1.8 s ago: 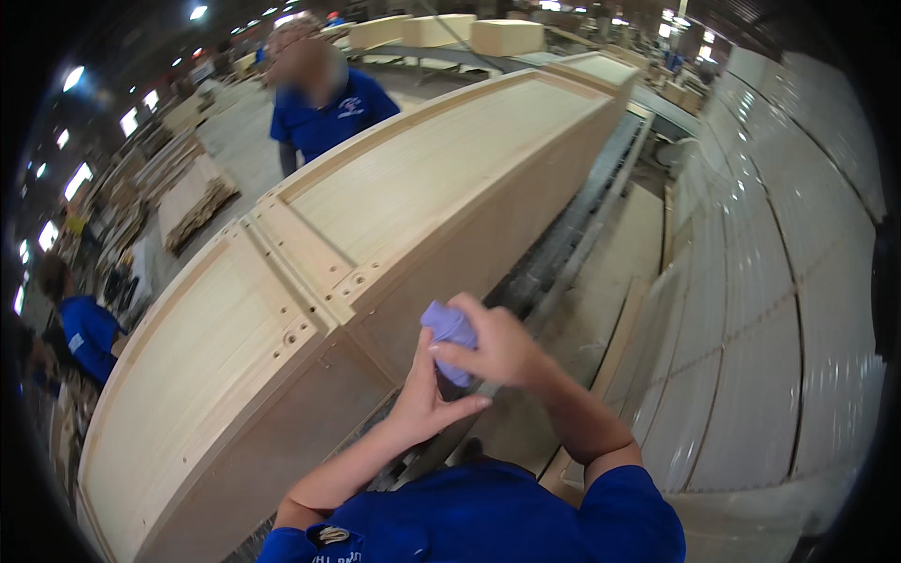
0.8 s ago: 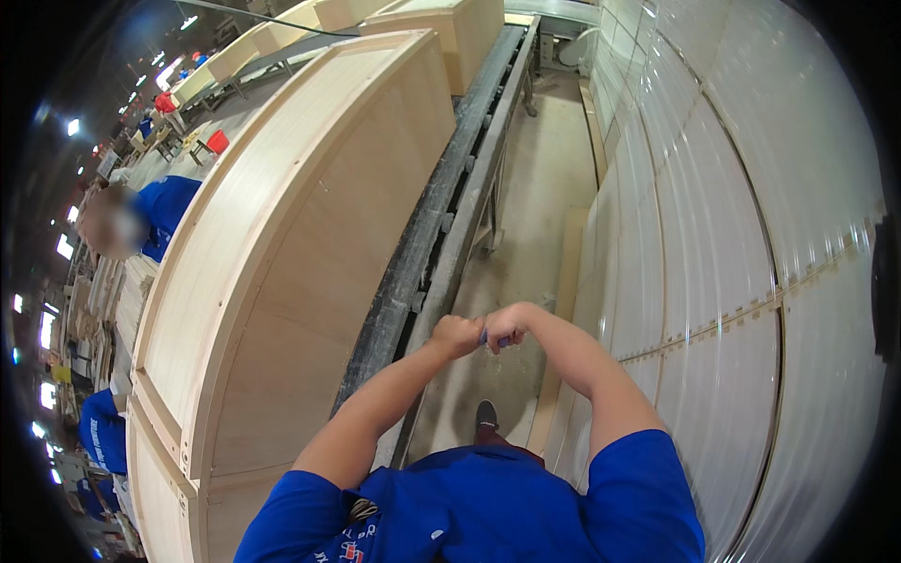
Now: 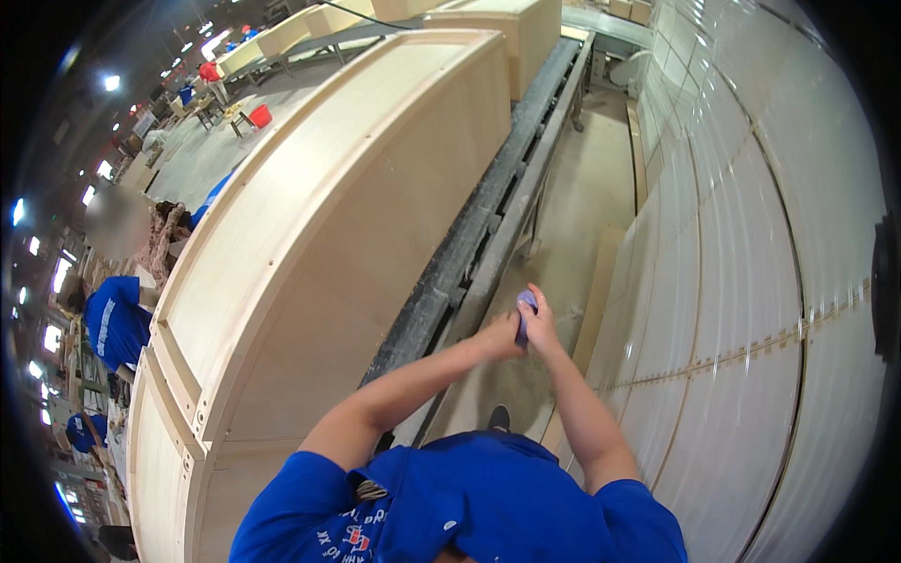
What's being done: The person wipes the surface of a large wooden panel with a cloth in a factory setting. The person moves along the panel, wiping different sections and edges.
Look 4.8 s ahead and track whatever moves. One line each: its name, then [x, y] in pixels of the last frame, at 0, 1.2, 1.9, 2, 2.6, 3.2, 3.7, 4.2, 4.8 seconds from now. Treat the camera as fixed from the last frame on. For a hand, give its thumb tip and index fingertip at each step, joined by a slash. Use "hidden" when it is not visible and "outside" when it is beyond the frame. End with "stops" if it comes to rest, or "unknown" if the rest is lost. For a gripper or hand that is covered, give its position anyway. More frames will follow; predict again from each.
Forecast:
purple cloth: [525, 314] [387, 195] [458, 120] [477, 104] [498, 85] [492, 84] [523, 140] [480, 208] [443, 272]
left hand: [523, 352]/[518, 315] [357, 434]/[357, 426] [436, 334]/[437, 328] [441, 324]/[441, 319] [433, 331]/[430, 330] [441, 340]/[441, 343] [429, 341]/[432, 341] [428, 334]/[430, 334] [437, 388]/[440, 385]
right hand: [521, 298]/[532, 280] [391, 176]/[400, 175] [458, 109]/[463, 105] [474, 99]/[479, 95] [501, 70]/[507, 68] [491, 72]/[496, 70] [526, 123]/[530, 127] [486, 190]/[492, 193] [453, 244]/[458, 241]

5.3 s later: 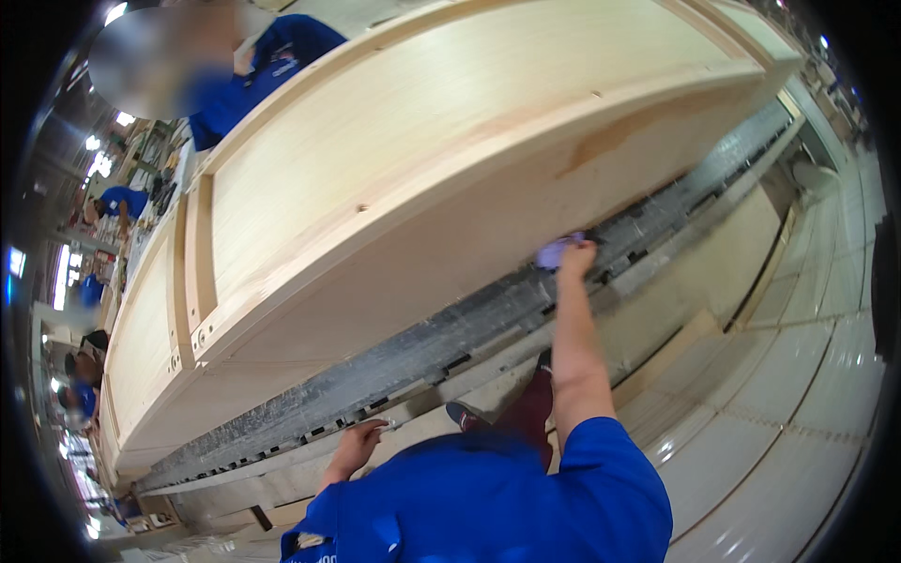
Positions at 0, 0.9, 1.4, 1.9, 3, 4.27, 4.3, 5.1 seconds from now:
purple cloth: [555, 252] [435, 329] [392, 348] [266, 359] [251, 360] [187, 404] [192, 404] [185, 411]
left hand: [377, 432]/[384, 425] [344, 461]/[346, 450] [296, 449]/[300, 439] [284, 456]/[287, 447] [248, 449]/[252, 442] [222, 459]/[226, 456] stops
right hand: [572, 238]/[575, 239] [456, 308]/[455, 308] [398, 330]/[403, 327] [275, 356]/[265, 350] [249, 349]/[256, 344] [187, 399]/[188, 399] [189, 398]/[191, 397] [187, 407]/[187, 405]

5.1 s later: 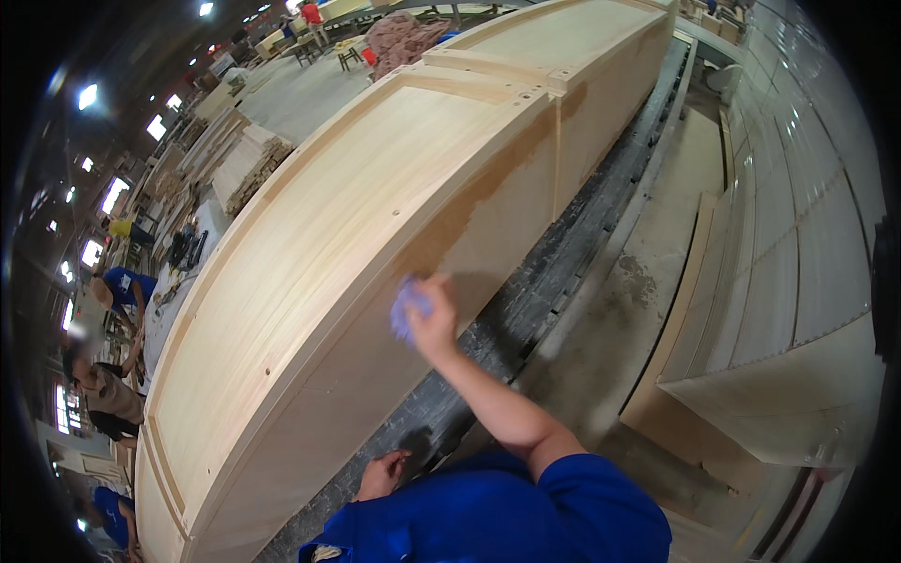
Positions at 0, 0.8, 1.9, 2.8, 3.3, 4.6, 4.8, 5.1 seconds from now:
purple cloth: [407, 307] [335, 389] [335, 404] [445, 390] [417, 391] [330, 491] [311, 509] [313, 504]
left hand: [401, 462]/[409, 454] [390, 489]/[395, 478] [327, 535]/[331, 528] [319, 534]/[322, 527] [321, 529]/[324, 522] outside outside outside
right hand: [413, 295]/[424, 279] [338, 386]/[335, 372] [334, 378]/[346, 378] [449, 371]/[459, 367] [422, 377]/[431, 373] [330, 481]/[334, 478] [321, 497]/[324, 495] [318, 488]/[320, 489]

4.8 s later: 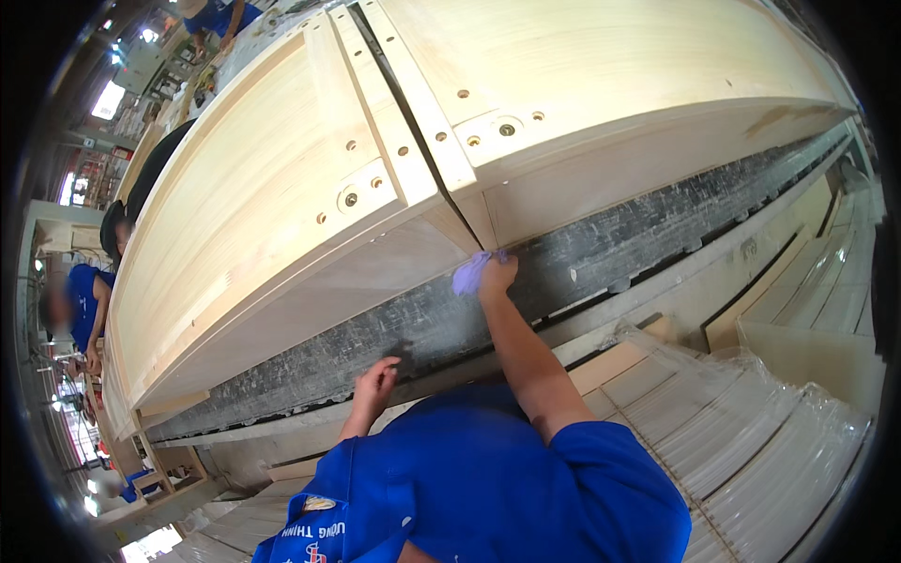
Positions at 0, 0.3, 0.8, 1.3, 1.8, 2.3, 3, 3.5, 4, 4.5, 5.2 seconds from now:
purple cloth: [472, 272] [481, 264] [470, 274] [547, 183] [487, 196] [339, 272] [333, 267] [447, 276] [282, 325] [205, 367] [219, 363]
left hand: [394, 372]/[395, 362] [379, 362]/[383, 353] [339, 398]/[344, 391] [334, 383]/[338, 374] [346, 379]/[351, 371] [340, 399]/[345, 389] [299, 410]/[303, 404] [296, 421]/[300, 413] [274, 424]/[276, 414] [227, 431]/[229, 425] [235, 431]/[237, 426]
right hand: [504, 255]/[505, 255] [510, 240]/[508, 244] [489, 255]/[495, 254] [578, 164]/[590, 169] [511, 172]/[529, 176] [346, 263]/[354, 249] [343, 259]/[355, 255] [461, 259]/[471, 254] [275, 318]/[293, 309] [195, 360]/[203, 357] [206, 359]/[213, 358]

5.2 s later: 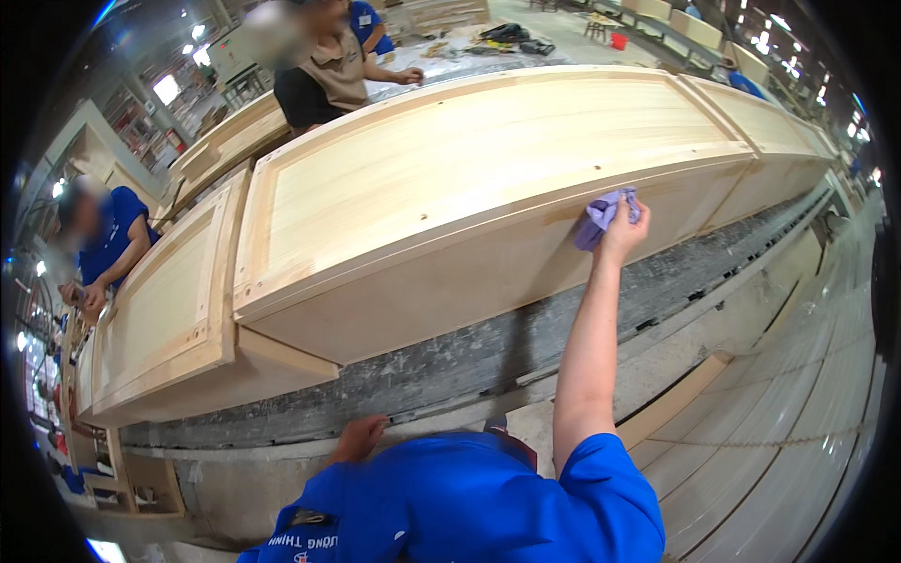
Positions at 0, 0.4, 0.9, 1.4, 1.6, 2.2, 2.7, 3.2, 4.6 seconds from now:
purple cloth: [602, 218] [406, 285] [437, 265] [429, 334] [473, 328] [455, 341] [348, 382] [314, 381] [216, 368]
left hand: [382, 432]/[385, 424] [367, 431]/[373, 424] [286, 463]/[292, 459] [295, 440]/[300, 435] [289, 446]/[292, 443] [296, 447]/[302, 441] [268, 458]/[273, 453] [231, 469]/[236, 466] [226, 470]/[230, 469]
right hand: [623, 195]/[628, 198] [417, 276]/[420, 261] [454, 241]/[464, 242] [446, 320]/[456, 323] [482, 324]/[491, 324] [473, 326]/[479, 326] [353, 372]/[362, 370] [321, 372]/[325, 368] [222, 361]/[227, 354]

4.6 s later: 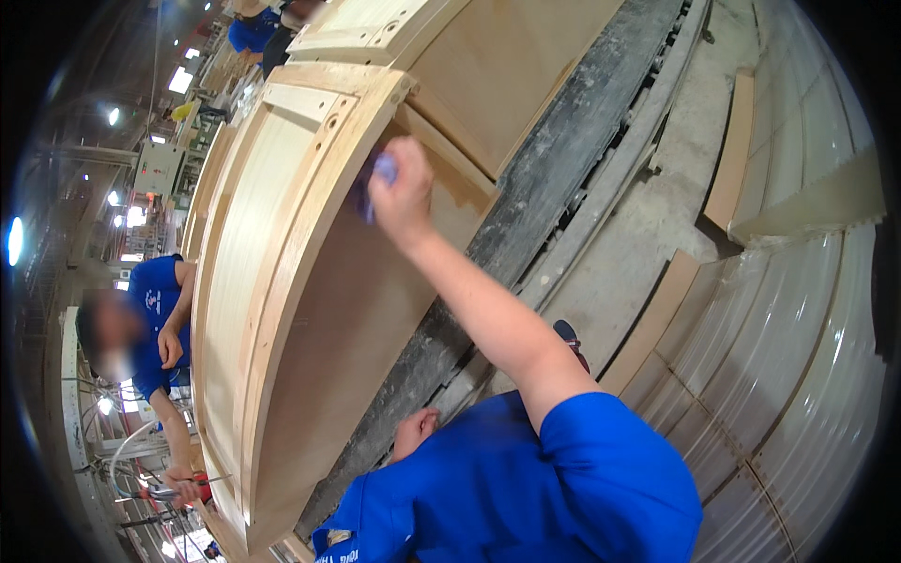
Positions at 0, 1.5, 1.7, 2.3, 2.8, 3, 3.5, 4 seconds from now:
purple cloth: [377, 184] [324, 311] [315, 325] [301, 350] [279, 404] [273, 428] [302, 399] [297, 414]
left hand: [434, 418]/[436, 414] [375, 472]/[377, 468] [370, 469]/[371, 464] [379, 477]/[382, 471] [345, 489]/[347, 484] [351, 503]/[352, 499] [348, 496]/[351, 492] [361, 495]/[363, 490]
right hand: [383, 163]/[387, 146] [328, 287]/[329, 282] [321, 325]/[319, 318] [300, 341]/[302, 334] [279, 393]/[275, 390] [277, 420]/[272, 417] [300, 393]/[301, 390] [300, 406]/[287, 407]

